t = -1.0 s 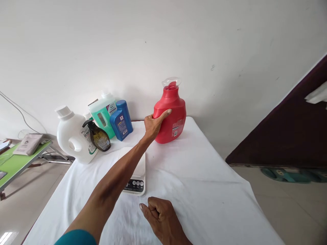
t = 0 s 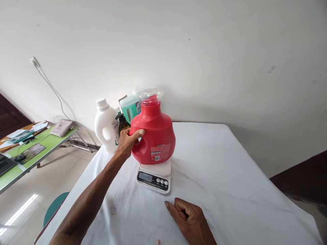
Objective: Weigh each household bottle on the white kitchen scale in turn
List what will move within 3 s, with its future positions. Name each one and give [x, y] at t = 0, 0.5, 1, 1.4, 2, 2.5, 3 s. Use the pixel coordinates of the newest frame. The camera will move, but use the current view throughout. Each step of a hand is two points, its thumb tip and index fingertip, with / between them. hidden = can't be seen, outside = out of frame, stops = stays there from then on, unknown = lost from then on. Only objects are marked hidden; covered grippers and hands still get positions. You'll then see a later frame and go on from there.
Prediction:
left hand: [143, 130]/[136, 139] [145, 129]/[139, 139] [135, 143]/[136, 140] [127, 150]/[133, 152] [127, 148]/[132, 154] [128, 148]/[134, 154] [145, 135]/[141, 134]
right hand: [167, 202]/[186, 216] [168, 202]/[186, 217] [166, 204]/[182, 221] [163, 210]/[177, 232] [163, 204]/[174, 229] [160, 205]/[173, 228] [161, 204]/[175, 225]

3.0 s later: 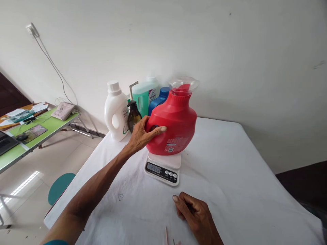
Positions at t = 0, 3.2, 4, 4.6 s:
red detergent jug: [173, 125] [181, 102] stops
dark green pump bottle: [134, 117] [152, 122] [168, 133] [167, 134]
left hand: [165, 126]/[157, 125] [158, 118]/[148, 110] [181, 137]/[173, 123] [138, 137]/[143, 141]

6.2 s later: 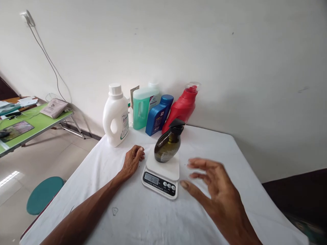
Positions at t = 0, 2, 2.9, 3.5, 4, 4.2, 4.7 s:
red detergent jug: [182, 109] [182, 109] [182, 109] [184, 114] [192, 115] [197, 113] [175, 135]
dark green pump bottle: [168, 144] [213, 119] stops
left hand: [142, 148]/[144, 153] [144, 148]/[146, 154] [159, 132]/[155, 130] [186, 117]/[177, 118] [199, 115]/[184, 120] [201, 115]/[183, 122] [175, 139]/[160, 142]
right hand: [181, 179]/[191, 166] [198, 124]/[223, 117] [196, 165]/[197, 168] [198, 166]/[199, 169] stops

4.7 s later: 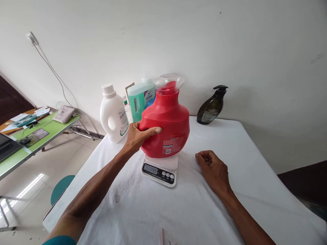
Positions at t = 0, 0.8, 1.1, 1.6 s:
left hand: [162, 128]/[151, 133] [135, 126]/[139, 136] [133, 135]/[136, 147] [135, 135]/[136, 148]

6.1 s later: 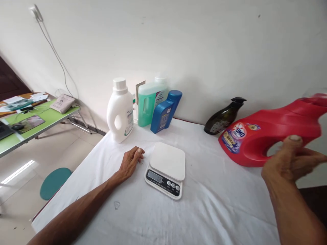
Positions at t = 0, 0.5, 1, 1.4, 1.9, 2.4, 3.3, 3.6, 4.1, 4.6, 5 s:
blue plastic bottle: [165, 114] [165, 114] [165, 112] [163, 115] [174, 132] [175, 139] stops
left hand: [140, 148]/[144, 154] [150, 140]/[148, 138] [166, 121]/[158, 115] [165, 121]/[157, 116] [173, 144]/[165, 133] [172, 154]/[165, 140] [138, 139]/[146, 145] [141, 140]/[147, 146] [144, 142]/[148, 148] [144, 143]/[148, 147] [176, 153]/[166, 134]
right hand: [287, 137]/[299, 148] [204, 161]/[202, 165] [205, 161]/[199, 165] [207, 159]/[199, 166] [207, 159]/[199, 166] [207, 159]/[199, 166] [202, 159]/[194, 166] [200, 159]/[194, 167] [199, 160]/[192, 169] [201, 159]/[193, 169] [205, 160]/[196, 170]

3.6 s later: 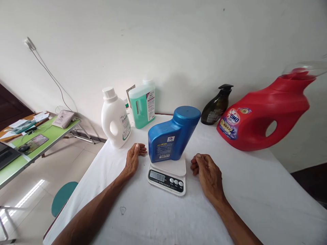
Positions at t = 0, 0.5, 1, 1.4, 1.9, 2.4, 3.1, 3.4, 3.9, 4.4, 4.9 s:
blue plastic bottle: [171, 136] [171, 136] [171, 136] [169, 138] [182, 116] [190, 105] [197, 106] stops
white detergent jug: [115, 119] [115, 119] [115, 119] [115, 119] [115, 119] [115, 119] [115, 119] [116, 121] [116, 121] [152, 121] [169, 124]
left hand: [137, 143]/[145, 148] [140, 144]/[146, 149] [140, 145]/[147, 148] [170, 150]/[159, 133] [188, 125]/[175, 115] [196, 108]/[186, 103] [163, 130]/[155, 119] [111, 123]/[102, 123] [113, 117]/[110, 123] [143, 118]/[131, 129] [162, 124]/[148, 132]
right hand: [197, 152]/[193, 161] [196, 153]/[192, 163] [197, 152]/[193, 163] [201, 152]/[196, 164] [208, 152]/[199, 164] [205, 151]/[199, 164] unknown

